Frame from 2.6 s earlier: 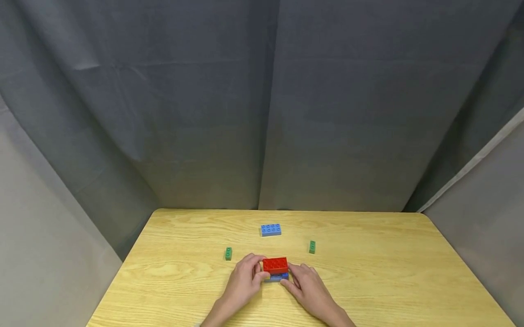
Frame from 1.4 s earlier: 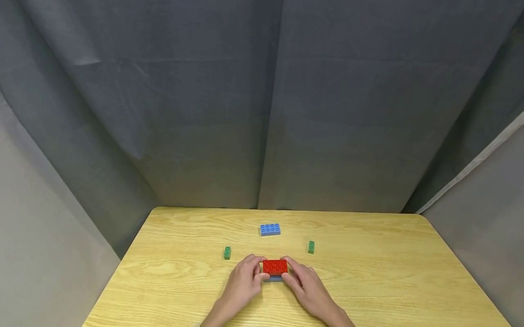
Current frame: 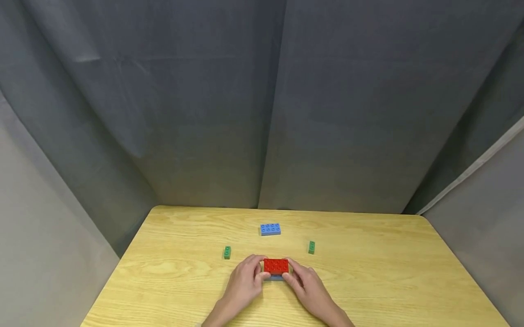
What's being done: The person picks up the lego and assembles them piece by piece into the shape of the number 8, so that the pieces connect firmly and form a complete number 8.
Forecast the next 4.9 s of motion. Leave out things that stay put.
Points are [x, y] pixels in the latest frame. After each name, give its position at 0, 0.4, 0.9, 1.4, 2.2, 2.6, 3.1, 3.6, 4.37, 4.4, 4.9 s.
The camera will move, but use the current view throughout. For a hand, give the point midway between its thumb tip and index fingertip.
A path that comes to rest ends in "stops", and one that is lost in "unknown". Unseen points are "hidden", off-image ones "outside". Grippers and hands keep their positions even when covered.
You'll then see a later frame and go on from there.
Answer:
small green lego brick: [227, 253] [227, 253] [227, 253] [227, 253] [227, 253] [227, 253] [227, 252] [229, 254] [234, 256] [235, 256] [243, 258]
left hand: [277, 263] [278, 261] [276, 262] [266, 256] [241, 247] [235, 248] [237, 251] [239, 253] [245, 256] [245, 256] [253, 257]

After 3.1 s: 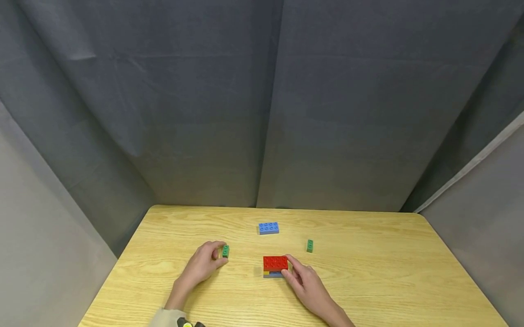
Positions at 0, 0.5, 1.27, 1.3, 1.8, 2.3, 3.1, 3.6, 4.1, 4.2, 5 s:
small green lego brick: [225, 252] [228, 253] [232, 256] [233, 255] [241, 257] [249, 256] [257, 258] [262, 259] stops
left hand: [236, 250] [238, 252] [243, 255] [244, 255] [252, 256] [260, 255] [269, 258] [273, 259] stops

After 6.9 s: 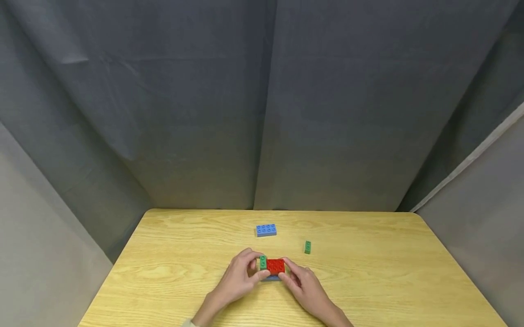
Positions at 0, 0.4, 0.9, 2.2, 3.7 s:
right hand: [287, 262] [287, 262] [287, 263] [311, 249] [315, 252]

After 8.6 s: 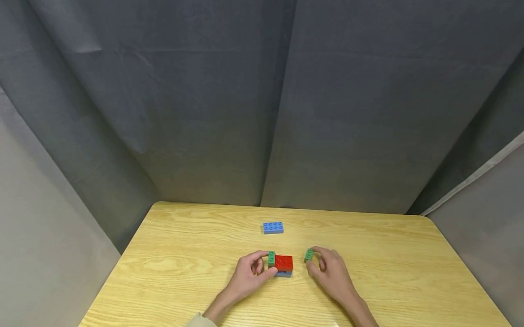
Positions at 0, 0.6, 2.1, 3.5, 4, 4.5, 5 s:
small green lego brick: [309, 255] [306, 255] [313, 251] [302, 255] [300, 255] [299, 255] [294, 258]
right hand: [315, 253] [313, 253] [318, 249] [308, 252] [306, 253] [304, 254] [300, 255]

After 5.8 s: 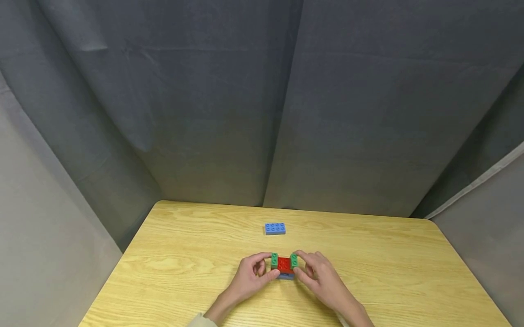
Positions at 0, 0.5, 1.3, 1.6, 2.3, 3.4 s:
left hand: [285, 261] [285, 261] [285, 261] [285, 261] [283, 259] [274, 249]

